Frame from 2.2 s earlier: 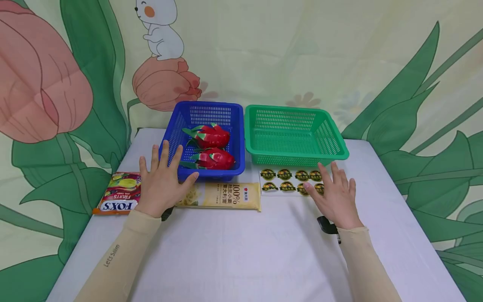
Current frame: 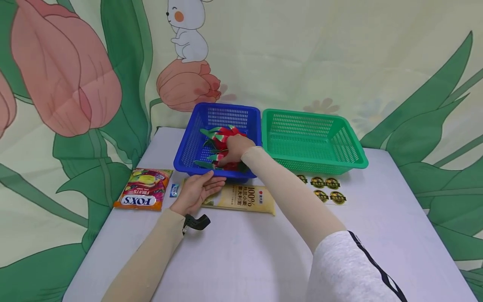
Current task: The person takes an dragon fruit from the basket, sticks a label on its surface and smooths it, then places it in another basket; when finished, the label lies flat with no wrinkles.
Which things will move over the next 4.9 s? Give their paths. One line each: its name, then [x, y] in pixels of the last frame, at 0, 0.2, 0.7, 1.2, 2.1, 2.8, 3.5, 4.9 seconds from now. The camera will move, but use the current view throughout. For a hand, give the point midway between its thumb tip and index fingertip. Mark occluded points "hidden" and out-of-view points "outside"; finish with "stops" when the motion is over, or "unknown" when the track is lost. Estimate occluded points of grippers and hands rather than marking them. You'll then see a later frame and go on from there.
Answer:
red dragon fruit: [229, 163] [228, 162] [228, 153] [247, 148] [276, 209] [274, 234] [274, 234] [276, 240]
right hand: [225, 162] [226, 162] [227, 149] [248, 144] [281, 206] [278, 233] [277, 230] [278, 237]

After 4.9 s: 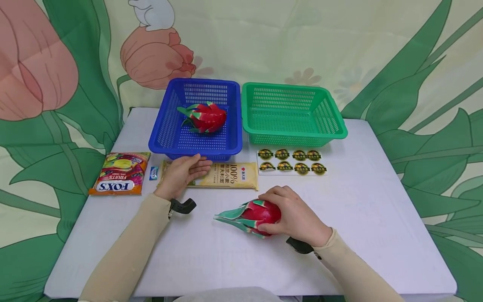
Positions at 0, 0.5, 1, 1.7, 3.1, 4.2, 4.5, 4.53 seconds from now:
red dragon fruit: [258, 217] [265, 217] stops
round gold and black label: [265, 154] [265, 154] [265, 154] [265, 154] hidden [275, 150] stops
white sheet of gold labels: [291, 161] [291, 161] [291, 161] [297, 162] [303, 163] [298, 163] stops
left hand: [206, 157] [257, 166] [265, 154] [266, 161] [268, 156] [272, 150] stops
right hand: [260, 215] [270, 208] [281, 199] [285, 190] [286, 178] [283, 149] stops

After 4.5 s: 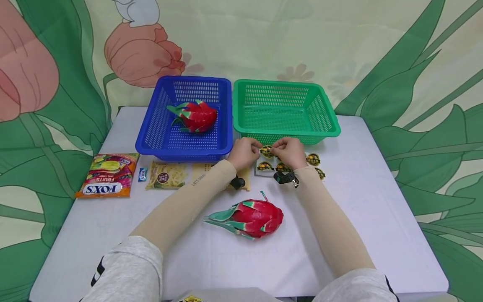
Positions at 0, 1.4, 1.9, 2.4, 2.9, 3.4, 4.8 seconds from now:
round gold and black label: [266, 151] [270, 180] [270, 202] [270, 212] stops
left hand: [262, 149] [265, 184] [263, 204] [260, 208] [261, 209] [260, 208] [261, 213]
right hand: [275, 149] [280, 174] [281, 203] [280, 212] [281, 208] [281, 212] [281, 207]

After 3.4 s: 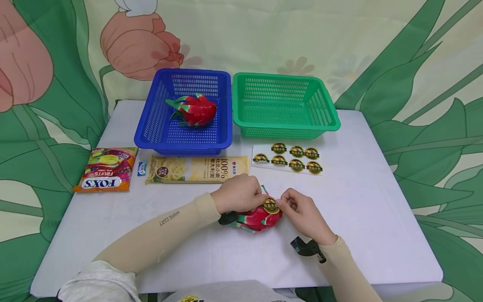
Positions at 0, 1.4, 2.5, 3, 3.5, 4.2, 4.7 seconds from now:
left hand: [261, 203] [261, 208] [259, 202] [246, 130] [239, 112] stops
right hand: [281, 206] [281, 202] [279, 202] [257, 214] [252, 214] [250, 215] [256, 206]

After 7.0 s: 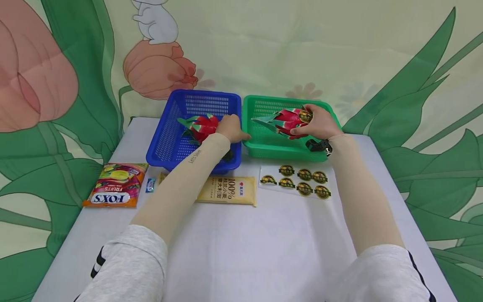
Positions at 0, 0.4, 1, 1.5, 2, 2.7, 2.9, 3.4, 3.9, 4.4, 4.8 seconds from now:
red dragon fruit: [290, 122] [282, 120] [281, 125] [282, 126] [284, 126] [290, 129] stops
round gold and black label: [306, 117] [293, 114] [291, 119] [292, 120] [295, 118] stops
left hand: [248, 134] [248, 134] [248, 133] [248, 133] [248, 136] [219, 165] [208, 176] [199, 170] stops
right hand: [301, 117] [292, 116] [291, 121] [292, 120] [298, 117] [281, 124] [266, 124] [218, 121] [204, 125] [204, 129] [209, 126]

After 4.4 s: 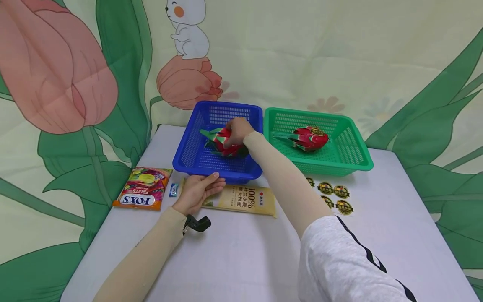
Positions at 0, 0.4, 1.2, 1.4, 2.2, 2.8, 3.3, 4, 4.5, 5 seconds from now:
red dragon fruit: [228, 141] [233, 140] [266, 156] [279, 171] [293, 228] [290, 233] [295, 232] stops
white sheet of gold labels: [319, 195] [319, 195] [319, 195] [319, 195] [319, 195] [319, 195] [319, 195] [319, 195] [319, 195] [327, 189]
left hand: [221, 175] [221, 174] [221, 173] [221, 172] [222, 172] [222, 171] [263, 188] [298, 177] [296, 186] [296, 185]
right hand: [227, 137] [232, 134] [268, 153] [280, 168] [294, 228] [290, 233] [298, 221] [316, 219] [316, 215] [322, 192]

